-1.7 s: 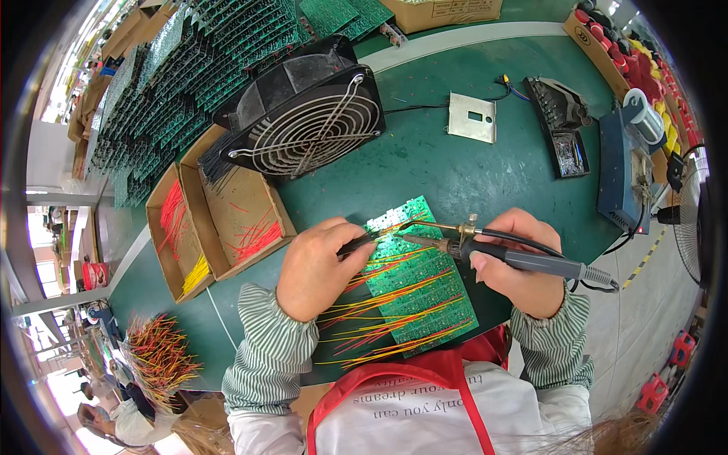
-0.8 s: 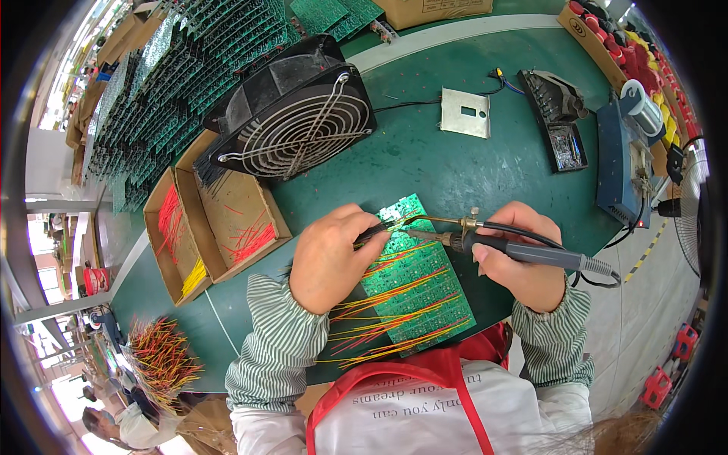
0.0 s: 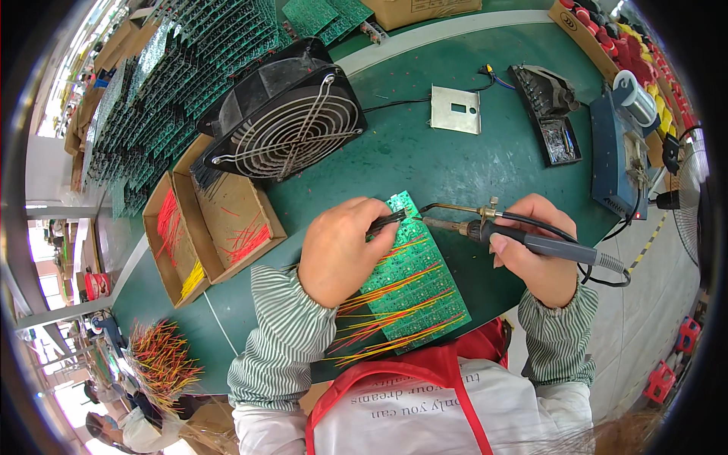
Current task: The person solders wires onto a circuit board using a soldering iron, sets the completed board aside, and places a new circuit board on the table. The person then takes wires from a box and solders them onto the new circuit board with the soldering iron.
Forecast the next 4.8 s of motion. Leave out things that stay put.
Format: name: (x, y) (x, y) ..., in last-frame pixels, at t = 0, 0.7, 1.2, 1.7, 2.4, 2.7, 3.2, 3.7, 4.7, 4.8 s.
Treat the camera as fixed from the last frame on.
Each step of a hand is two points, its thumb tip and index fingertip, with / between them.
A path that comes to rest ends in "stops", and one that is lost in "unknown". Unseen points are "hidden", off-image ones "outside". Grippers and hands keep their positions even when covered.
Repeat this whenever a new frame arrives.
grey soldering iron with solder feeder: (530, 241) (527, 238) (524, 274) (479, 290) (493, 289) (499, 283) (501, 281) (520, 280) (527, 276) (527, 276)
bunch of black wires: (381, 223) (384, 218) (308, 234) (334, 281) (282, 269) (355, 272) (357, 271) (356, 263) (379, 257) (379, 257)
left hand: (390, 228)/(381, 218) (397, 223)/(386, 214) (319, 236)/(310, 229) (350, 282)/(344, 274) (311, 269)/(302, 263) (367, 273)/(359, 265) (371, 273)/(363, 264) (352, 266)/(347, 258) (390, 262)/(384, 254) (389, 262)/(383, 253)
right hand: (494, 242)/(503, 230) (489, 239)/(498, 225) (491, 280)/(501, 262) (442, 295)/(452, 280) (458, 293)/(469, 276) (466, 287)/(475, 271) (465, 288)/(475, 269) (486, 284)/(494, 266) (492, 279)/(501, 264) (493, 278)/(502, 263)

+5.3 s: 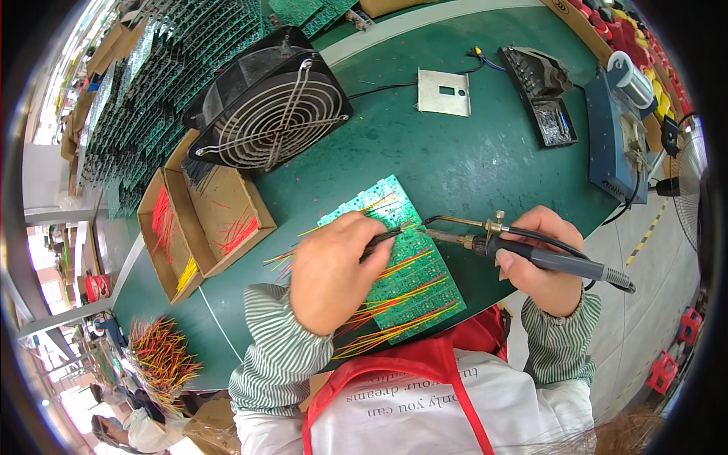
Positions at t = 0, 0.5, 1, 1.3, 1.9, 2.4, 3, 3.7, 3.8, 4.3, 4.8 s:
grey soldering iron with solder feeder: (532, 255) (529, 253) (530, 280) (489, 303) (484, 303) (502, 298) (500, 295) (505, 296) (503, 294) (514, 293) (528, 291)
bunch of black wires: (380, 238) (388, 233) (318, 256) (344, 295) (343, 294) (353, 293) (363, 285) (365, 282) (364, 280) (362, 282) (384, 274)
left hand: (382, 240)/(374, 233) (399, 237)/(389, 230) (326, 258)/(320, 250) (357, 297)/(352, 290) (356, 297)/(349, 291) (360, 292)/(354, 284) (374, 286)/(367, 281) (374, 288)/(365, 276) (375, 287)/(365, 276) (375, 285)/(365, 278) (388, 279)/(380, 269)
right hand: (502, 258)/(508, 241) (497, 256)/(504, 240) (496, 284)/(508, 266) (455, 309)/(467, 292) (450, 308)/(461, 290) (471, 304)/(483, 288) (469, 301)/(480, 283) (472, 301)/(484, 284) (471, 301)/(482, 283) (480, 298)/(492, 281) (497, 296)/(508, 278)

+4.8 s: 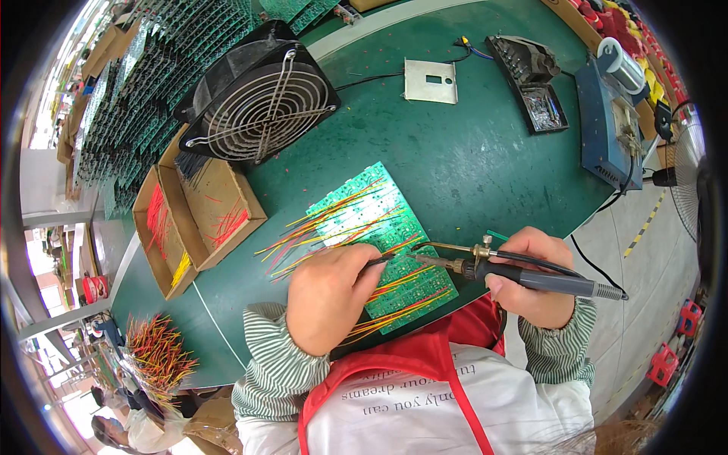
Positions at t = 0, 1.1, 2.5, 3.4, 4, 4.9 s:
grey soldering iron with solder feeder: (522, 276) (532, 274) (521, 307) (490, 314) (508, 310) (518, 307)
bunch of black wires: (374, 262) (307, 239) (322, 280) (352, 305) (364, 299) (320, 285)
left hand: (379, 266)/(371, 257) (328, 242)/(319, 235) (334, 280)/(330, 274) (367, 308)/(358, 303) (374, 300)/(366, 291) (328, 288)/(323, 281)
right hand: (490, 282)/(502, 263) (498, 278)/(509, 259) (490, 314)/(504, 295) (458, 321)/(470, 303) (477, 315)/(490, 301) (485, 312)/(500, 296)

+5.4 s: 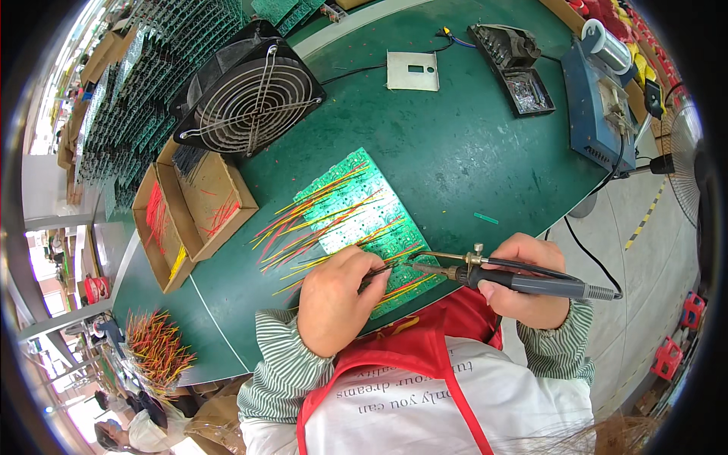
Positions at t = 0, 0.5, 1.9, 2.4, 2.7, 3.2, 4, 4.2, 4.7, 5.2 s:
grey soldering iron with solder feeder: (515, 282) (516, 281) (534, 273) (540, 275) (535, 302) (483, 323) (484, 322) (479, 322) (492, 319) (506, 316)
bunch of black wires: (372, 275) (372, 272) (391, 260) (390, 260) (333, 265) (350, 317) (347, 317) (347, 317) (346, 316) (371, 309)
left hand: (383, 273)/(376, 269) (384, 272)/(378, 267) (402, 262)/(394, 256) (402, 261)/(395, 254) (351, 273)/(346, 267) (365, 318)/(358, 312) unknown
right hand: (482, 287)/(496, 270) (482, 286)/(496, 269) (503, 277)/(514, 259) (507, 280)/(519, 262) (501, 308)/(514, 288) (452, 330)/(464, 314) (453, 330)/(464, 313) (448, 329)/(458, 313) (460, 326)/(472, 310) (477, 321)/(490, 306)

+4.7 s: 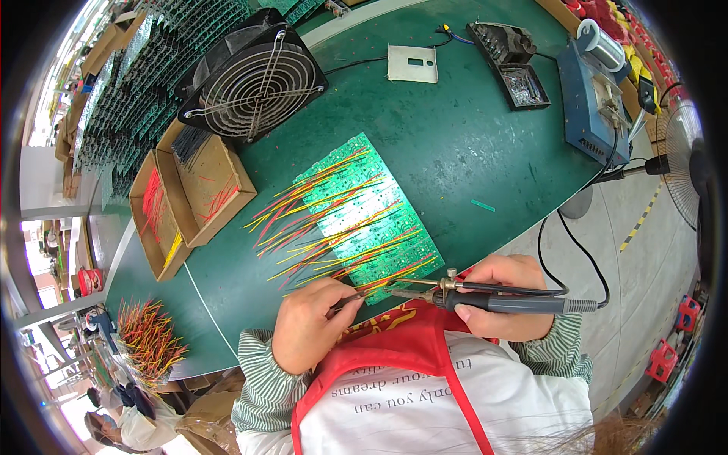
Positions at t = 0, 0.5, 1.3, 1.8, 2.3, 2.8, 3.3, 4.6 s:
grey soldering iron with solder feeder: (491, 303) (506, 300) (513, 297) (527, 291) (521, 289) (535, 289) (544, 285) (547, 276)
bunch of black wires: (344, 301) (369, 294) (369, 293) (383, 285) (384, 283) (363, 278) (316, 251) (407, 270)
left hand: (356, 303)/(351, 298) (376, 296)/(373, 288) (379, 294)/(375, 286) (390, 284)/(385, 279) (396, 284)/(389, 279) (379, 280)/(374, 274) (326, 266)/(323, 258) (416, 270)/(409, 266)
right hand: (460, 310)/(472, 293) (476, 305)/(489, 290) (484, 303)/(495, 286) (499, 297)/(508, 280) (494, 293)/(504, 279) (506, 294)/(516, 275) (514, 291)/(528, 273) (516, 283)/(526, 265)

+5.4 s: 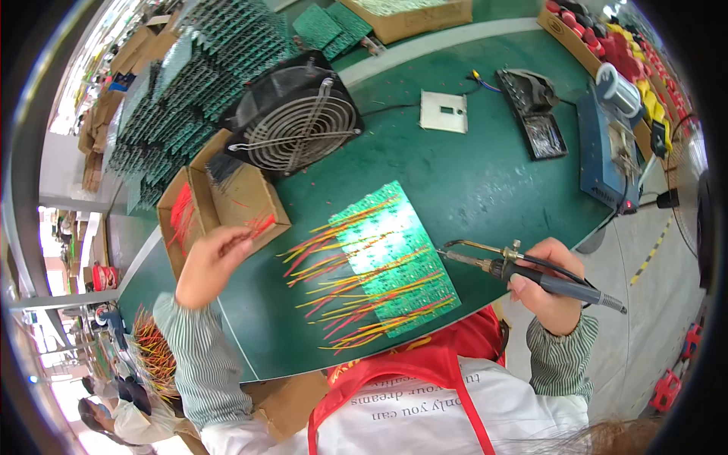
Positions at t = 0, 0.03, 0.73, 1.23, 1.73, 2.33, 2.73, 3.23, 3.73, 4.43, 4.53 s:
grey soldering iron with solder feeder: (539, 280) (537, 279) (527, 258) (525, 250) (514, 235) (509, 237) (508, 235) (524, 245) (531, 265) (523, 264) (521, 263)
bunch of red wires: (260, 226) (260, 226) (262, 225) (278, 220) (271, 212) (255, 195) (260, 198) (270, 200) (262, 212) (248, 225) (257, 218)
left hand: (248, 251)/(247, 248) (240, 241)/(240, 238) (269, 222)/(264, 217) (279, 227)/(274, 223) (274, 213)/(274, 205) (266, 196)/(269, 196) (268, 198)/(270, 196) (268, 207)/(268, 201) (257, 216)/(255, 215) (241, 216)/(241, 213) (259, 221)/(260, 218)
right hand: (513, 282)/(523, 268) (512, 282)/(522, 267) (498, 257)/(510, 247) (506, 252)/(516, 240) (508, 245)/(514, 236) (508, 244)/(514, 234) (510, 241)/(516, 231) (517, 241)/(524, 237) (505, 264)/(512, 251) (493, 264)/(503, 251) (490, 261)/(500, 250)

